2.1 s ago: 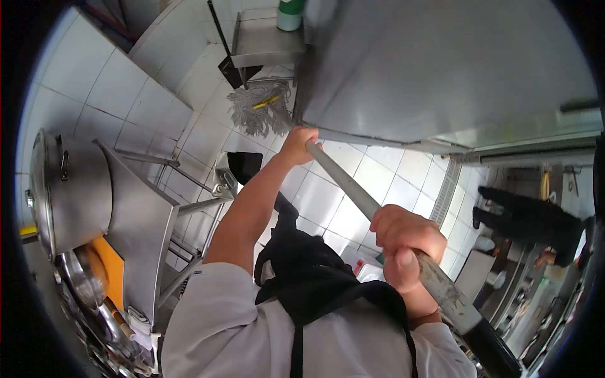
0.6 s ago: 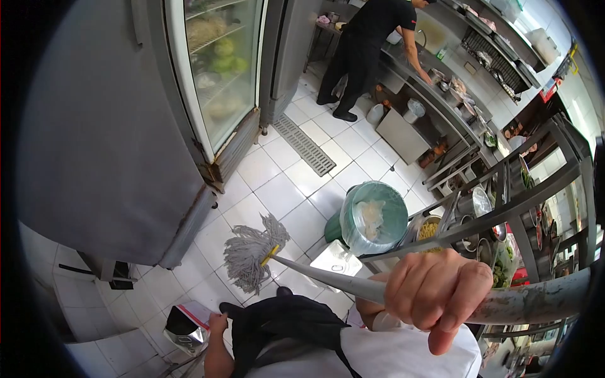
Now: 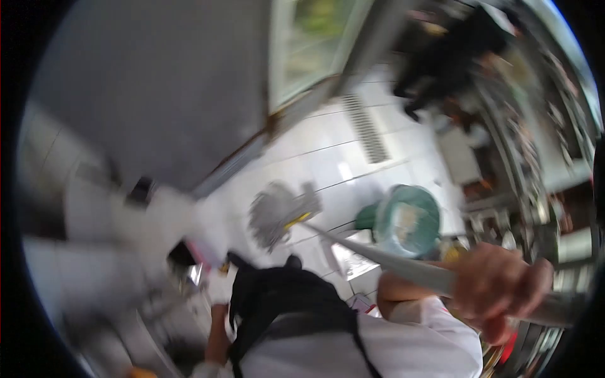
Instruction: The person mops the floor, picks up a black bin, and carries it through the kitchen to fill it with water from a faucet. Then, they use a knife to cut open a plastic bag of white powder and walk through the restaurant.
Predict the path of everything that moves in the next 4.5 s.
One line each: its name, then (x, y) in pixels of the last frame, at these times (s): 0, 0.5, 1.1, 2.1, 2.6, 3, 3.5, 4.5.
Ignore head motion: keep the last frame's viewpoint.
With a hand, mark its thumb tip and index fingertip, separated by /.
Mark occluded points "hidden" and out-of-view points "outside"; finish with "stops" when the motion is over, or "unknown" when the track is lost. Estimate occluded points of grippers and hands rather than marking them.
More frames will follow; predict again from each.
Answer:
string mop with grey handle: (297, 220) (179, 239) (182, 218) (178, 215) (156, 214) (151, 214) (147, 209) (204, 226)
square metal tin with cut-open top: (190, 265) (190, 265) (193, 266) (194, 266) (187, 263) (185, 261) (166, 267) (141, 274)
left hand: (230, 303)/(226, 306) (197, 280)/(199, 284) (190, 279)/(191, 280) (184, 277)/(187, 278) (169, 268)/(176, 271) (160, 263)/(171, 267) (135, 268)/(150, 274) (119, 264)/(125, 274)
right hand: (489, 338)/(515, 306) (276, 351)/(199, 277) (56, 134)/(62, 133) (49, 159)/(52, 157) (48, 162)/(50, 150) (55, 137)/(59, 131) (110, 56)/(115, 47) (158, 43)/(165, 44)

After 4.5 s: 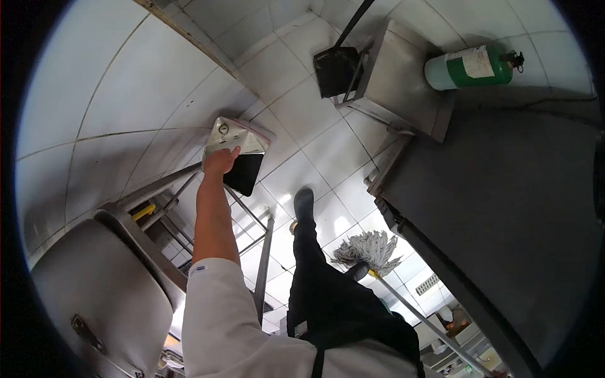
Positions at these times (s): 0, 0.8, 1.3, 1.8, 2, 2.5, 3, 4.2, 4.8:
string mop with grey handle: (372, 271) (371, 269) (385, 295) outside (413, 369) (381, 375) (367, 360) (375, 366) outside
left hand: (240, 148)/(228, 156) (235, 143)/(222, 141) (306, 205)/(286, 196) (388, 347)/(405, 333) (401, 371)/(411, 365) outside (348, 322)/(347, 321) (367, 326)/(372, 325) (377, 366)/(371, 360)
right hand: (505, 370)/(503, 369) (506, 374)/(505, 370) (504, 374)/(502, 372) outside outside outside outside outside outside

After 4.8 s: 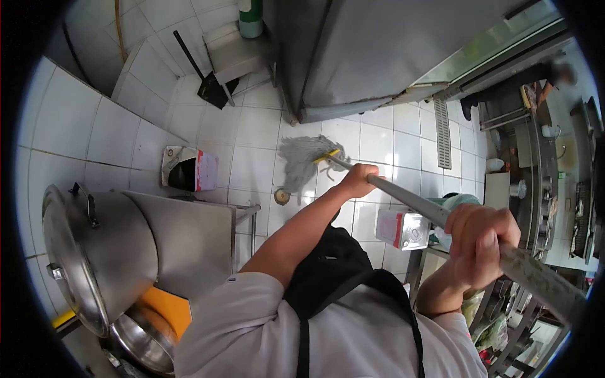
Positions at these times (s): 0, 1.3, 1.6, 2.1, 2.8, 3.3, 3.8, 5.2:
string mop with grey handle: (327, 156) (194, 63) (173, 56) (152, 43) (162, 31) (157, 4) (161, 40) (156, 43)
left hand: (384, 180)/(370, 182) (244, 91)/(240, 97) (223, 81)/(220, 85) (203, 58)/(199, 62) (218, 50)/(213, 54) (212, 49)/(206, 44) (185, 38)/(175, 37) (202, 38)/(198, 39)
right hand: (487, 240)/(476, 241) (273, 11)/(278, 24) (236, 7)/(239, 9) outside outside outside outside outside

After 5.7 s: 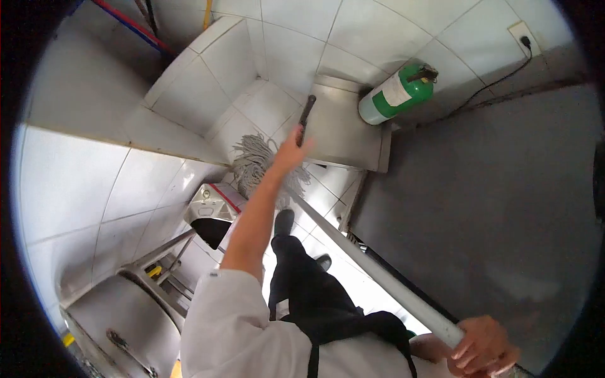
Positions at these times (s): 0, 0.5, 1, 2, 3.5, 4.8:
string mop with grey handle: (284, 185) (288, 305) (247, 205) (231, 191) (242, 247) (318, 314)
left hand: (313, 144)/(302, 131) (347, 277)/(335, 278) (320, 211)/(313, 214) (314, 195)/(305, 193) (317, 228)/(302, 228) (331, 279)/(317, 279)
right hand: outside/(499, 367) outside (377, 367)/(387, 360) (388, 350)/(395, 335) outside outside

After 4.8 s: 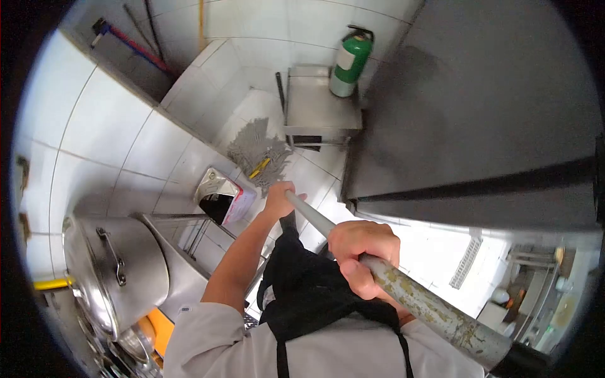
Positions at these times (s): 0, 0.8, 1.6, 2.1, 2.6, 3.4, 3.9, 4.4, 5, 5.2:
string mop with grey handle: (260, 167) (328, 256) (448, 293) (453, 311) (465, 321) (498, 292) (467, 326) (434, 344) (455, 339) (442, 336)
left hand: (302, 195)/(289, 195) (304, 233)/(305, 226) (422, 307)/(423, 301) (427, 342)/(428, 335) (425, 342)/(429, 339) (467, 311)/(469, 306) (442, 356)/(443, 347) (411, 354)/(404, 350) (444, 356)/(443, 353) (437, 357)/(436, 354)
right hand: (340, 263)/(345, 257) (385, 327)/(382, 320) (499, 368)/(496, 363) outside outside (489, 356)/(484, 355) outside outside outside outside

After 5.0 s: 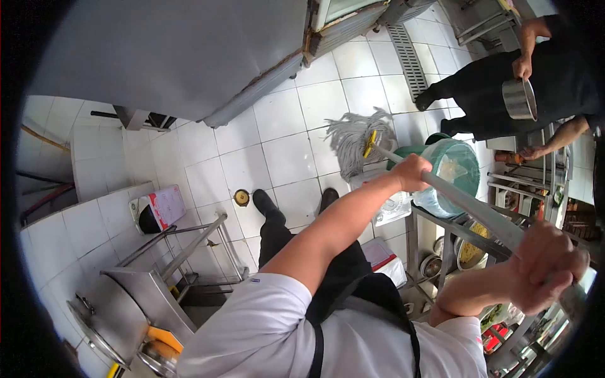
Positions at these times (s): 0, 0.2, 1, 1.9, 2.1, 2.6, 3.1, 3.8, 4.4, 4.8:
string mop with grey handle: (370, 144) (337, 151) (126, 188) (66, 178) (64, 178) (35, 159) (62, 137) (56, 156) (68, 153) (53, 151)
black rectangular plastic bin: hidden hidden hidden hidden hidden (74, 175) (74, 175) (74, 175) (85, 172) (60, 174)
left hand: (428, 181)/(422, 178) (412, 190)/(407, 187) (158, 181)/(155, 185) (121, 177)/(119, 182) (112, 174)/(110, 178) (95, 163)/(97, 165) (87, 161)/(89, 167) (78, 190)/(81, 192) (88, 189)/(90, 193) (64, 191)/(65, 192)
right hand: (561, 292)/(552, 274) (555, 315)/(551, 302) (90, 253)/(90, 248) (34, 159)/(38, 156) (34, 146)/(37, 144) unknown

